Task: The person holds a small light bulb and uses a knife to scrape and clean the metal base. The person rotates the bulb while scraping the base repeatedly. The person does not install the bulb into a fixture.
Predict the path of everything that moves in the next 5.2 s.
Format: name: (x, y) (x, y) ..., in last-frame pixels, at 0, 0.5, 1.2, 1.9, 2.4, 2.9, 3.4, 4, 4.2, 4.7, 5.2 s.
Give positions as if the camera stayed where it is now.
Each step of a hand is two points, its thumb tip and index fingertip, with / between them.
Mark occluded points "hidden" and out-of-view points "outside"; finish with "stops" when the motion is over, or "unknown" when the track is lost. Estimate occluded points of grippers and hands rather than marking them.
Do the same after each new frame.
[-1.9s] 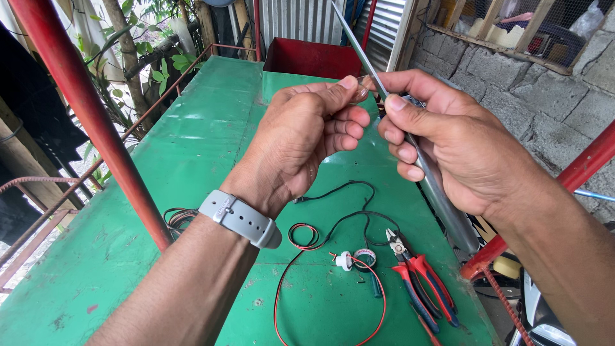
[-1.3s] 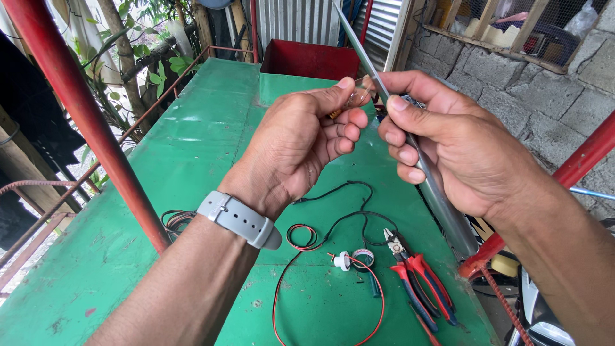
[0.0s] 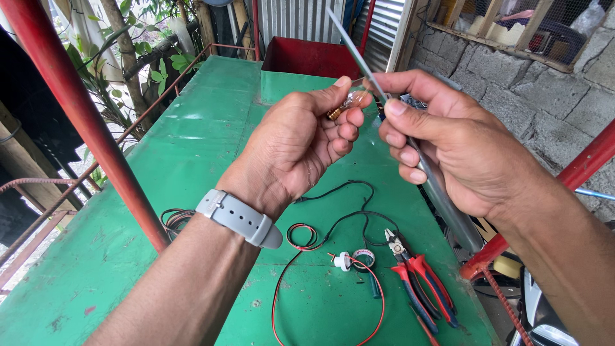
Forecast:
right hand: (398, 109)/(377, 91) (392, 108)/(371, 86) (394, 99)/(375, 90) (389, 97)/(371, 87) (389, 103)/(368, 88) (393, 95)/(373, 87) (392, 97)/(369, 85) (386, 107)/(364, 91) (388, 103)/(367, 91) (391, 107)/(370, 96) (393, 105)/(374, 95)

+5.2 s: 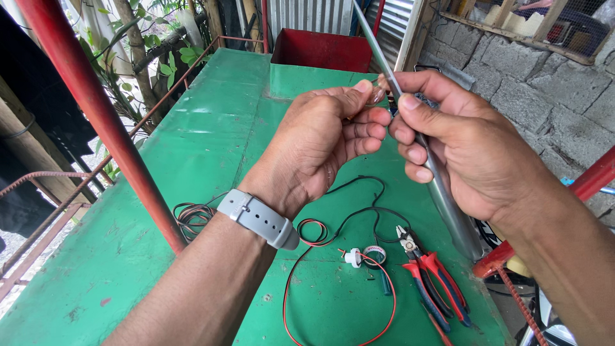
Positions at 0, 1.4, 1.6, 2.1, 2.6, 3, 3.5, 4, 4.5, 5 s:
right hand: (409, 101)/(389, 90) (407, 104)/(386, 88) (409, 102)/(388, 92) (406, 105)/(386, 87) (405, 106)/(384, 89) (412, 99)/(391, 90) (410, 106)/(387, 90) (408, 99)/(387, 91) (411, 99)/(389, 85) (414, 87)/(383, 77)

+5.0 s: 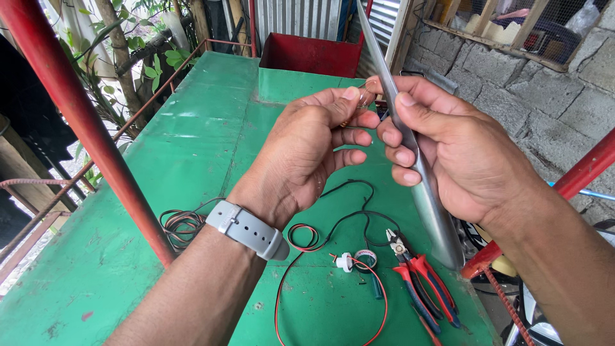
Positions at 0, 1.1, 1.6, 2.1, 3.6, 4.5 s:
small clear light bulb with brass base: (361, 100) (371, 91) stops
steel kitchen knife: (392, 96) (404, 77) (408, 77) (408, 77) (402, 93) (406, 98)
left hand: (354, 92)/(373, 96) (373, 95)/(379, 85) (374, 96)/(380, 87) (375, 95)/(381, 88) (367, 89)/(377, 94) (366, 97)/(368, 88)
right hand: (400, 94)/(371, 84) (389, 86)/(387, 121) (390, 80)/(386, 116) (391, 80)/(388, 118) (381, 100)/(391, 123) (381, 110)/(398, 130)

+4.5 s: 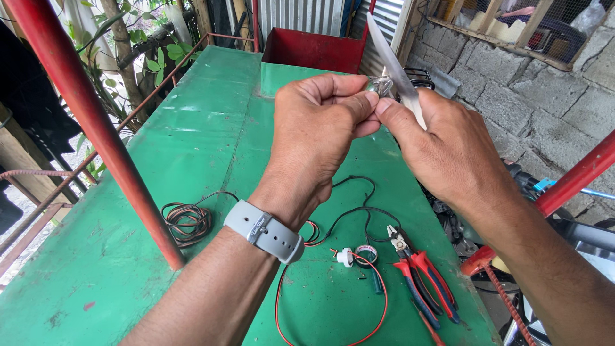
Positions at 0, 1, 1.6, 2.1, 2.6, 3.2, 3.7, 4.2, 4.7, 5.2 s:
small clear light bulb with brass base: (379, 86) (373, 95) (381, 115) (382, 114) (382, 114) (382, 117) (380, 115) (380, 122) stops
steel kitchen knife: (409, 95) (412, 94) (401, 90) (394, 89) (392, 88) (391, 90) (391, 88) (399, 95) stops
left hand: (370, 94)/(372, 85) (375, 102)/(362, 96) (371, 98)/(376, 80) (373, 94)/(378, 91) (374, 92)/(383, 93) (378, 96)/(378, 94) (376, 93)/(379, 91) (381, 97)/(380, 87) stops
right hand: (384, 107)/(400, 127) (396, 100)/(385, 112) (399, 100)/(386, 122) (398, 98)/(390, 136) (398, 97)/(393, 135) (396, 100)/(403, 145) (397, 99)/(403, 141) (397, 107)/(407, 143) stops

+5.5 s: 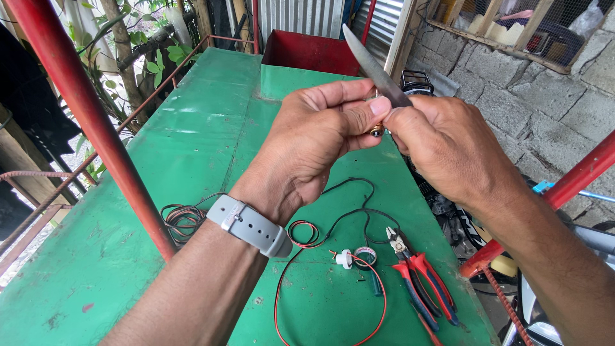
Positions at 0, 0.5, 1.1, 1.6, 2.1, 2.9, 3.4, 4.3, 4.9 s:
small clear light bulb with brass base: (376, 127) (380, 97) (382, 97) (371, 87) (372, 87) (371, 89) (377, 86) (371, 88) (370, 89)
steel kitchen knife: (400, 99) (423, 114) (401, 79) (405, 98) (405, 98) (403, 101) stops
left hand: (382, 102)/(381, 90) (363, 86)/(378, 67) (365, 90)/(380, 69) (366, 93)/(379, 75) (369, 93)/(383, 76) (364, 96)/(380, 75) (360, 92)/(375, 70) (360, 94)/(374, 77) (362, 95)/(377, 75)
right hand: (396, 113)/(409, 146) (414, 90)/(402, 110) (396, 90)/(394, 120) (375, 102)/(397, 128) (378, 102)/(401, 127) (374, 108)/(396, 122) (372, 111)/(390, 118) (372, 107)/(398, 134) (371, 106)/(398, 133)

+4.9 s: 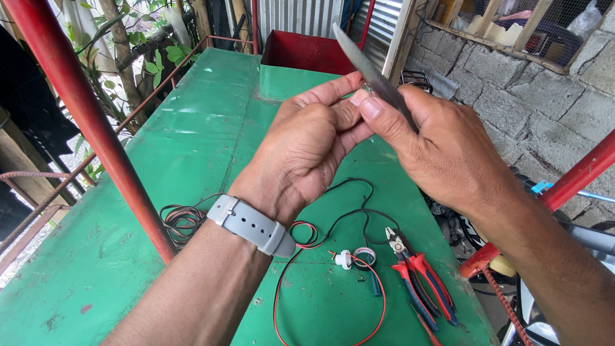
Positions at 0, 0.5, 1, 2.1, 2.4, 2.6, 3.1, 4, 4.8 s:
right hand: (369, 106)/(396, 133) (373, 102)/(387, 121) (370, 111)/(392, 130) (368, 112)/(381, 122) (368, 115)/(392, 130) (366, 114)/(387, 123) (367, 115)/(395, 131) stops

